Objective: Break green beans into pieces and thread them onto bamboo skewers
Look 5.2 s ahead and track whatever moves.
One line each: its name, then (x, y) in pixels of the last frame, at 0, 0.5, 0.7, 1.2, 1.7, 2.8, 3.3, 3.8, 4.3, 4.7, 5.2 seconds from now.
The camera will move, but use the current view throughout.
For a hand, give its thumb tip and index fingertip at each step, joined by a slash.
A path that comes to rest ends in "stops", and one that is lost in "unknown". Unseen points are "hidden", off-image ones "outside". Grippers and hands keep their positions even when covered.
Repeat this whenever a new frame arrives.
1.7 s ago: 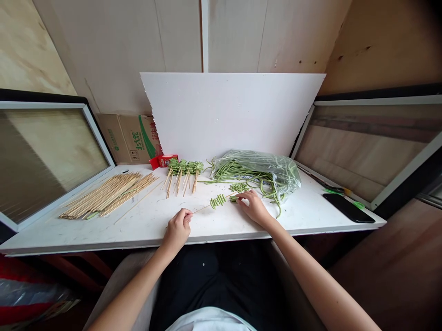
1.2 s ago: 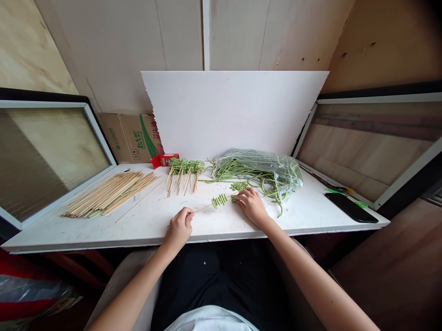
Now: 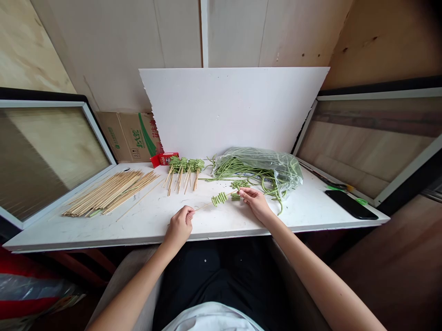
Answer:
short green bean piece: (239, 192) (239, 192) (239, 192) (239, 191) (238, 192) (238, 193) (236, 193) (231, 195) (225, 199) (228, 195) hidden
right hand: (240, 192)/(238, 189) (240, 192)/(238, 190) (240, 191)/(239, 190) (240, 192)/(238, 190) (240, 192)/(239, 191) (240, 192)/(238, 193) (238, 191)/(236, 195) (232, 195)/(231, 198) (227, 198)/(228, 203) (244, 186)/(238, 192) (237, 199)/(234, 202)

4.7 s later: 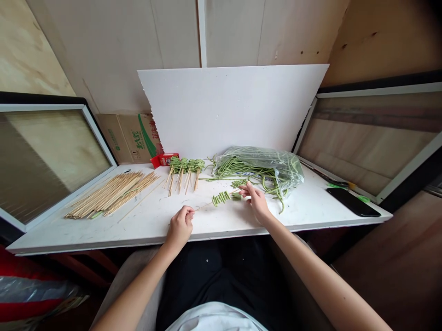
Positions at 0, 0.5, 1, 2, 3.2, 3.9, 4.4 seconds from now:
right hand: (244, 185)/(238, 191) (238, 199)/(234, 201) (240, 192)/(239, 191) (240, 193)/(237, 192) stops

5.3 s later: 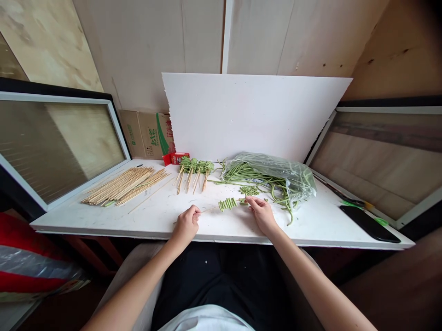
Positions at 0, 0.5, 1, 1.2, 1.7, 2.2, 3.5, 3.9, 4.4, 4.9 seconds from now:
short green bean piece: (246, 199) (245, 200) (241, 200) (237, 202) (237, 199) hidden hidden hidden hidden hidden
right hand: (247, 197)/(244, 200) (246, 198)/(244, 202) (243, 200)/(242, 203) (238, 202)/(238, 205) (252, 195)/(246, 198) (247, 204)/(243, 206) (251, 198)/(249, 199) stops

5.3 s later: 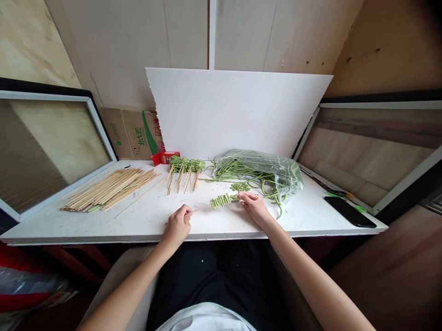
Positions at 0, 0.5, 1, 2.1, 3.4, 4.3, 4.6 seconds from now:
short green bean piece: (238, 195) (238, 197) (237, 195) (230, 198) hidden hidden hidden
right hand: (239, 194)/(238, 195) (238, 196)/(237, 197) (239, 194)/(237, 197) (230, 199)/(229, 200) (239, 192)/(237, 195) stops

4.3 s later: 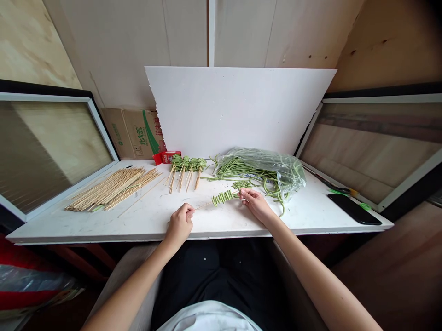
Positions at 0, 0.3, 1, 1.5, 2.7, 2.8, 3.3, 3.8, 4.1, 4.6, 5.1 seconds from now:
short green bean piece: (240, 193) (239, 193) (240, 193) (239, 194) (237, 195) (237, 195) (237, 195) (236, 195) (234, 198) (230, 193) hidden
right hand: (242, 191)/(240, 193) (242, 191)/(240, 194) (242, 191)/(240, 194) (241, 193)/(239, 195) (239, 194)/(237, 196) (239, 195)/(237, 197) (239, 195)/(237, 197) (238, 196)/(236, 197) (235, 198)/(234, 200) (244, 190)/(241, 192) (241, 195)/(235, 195)

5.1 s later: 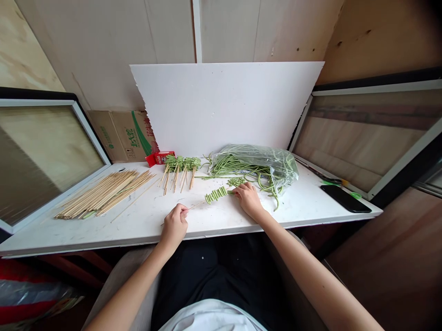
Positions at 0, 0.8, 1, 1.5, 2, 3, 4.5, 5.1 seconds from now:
right hand: (235, 192)/(230, 193) (234, 189)/(233, 188) (234, 190)/(233, 188) (233, 191)/(233, 188) (233, 191)/(233, 190) (234, 190)/(231, 192) (231, 193)/(230, 199) (239, 183)/(230, 192)

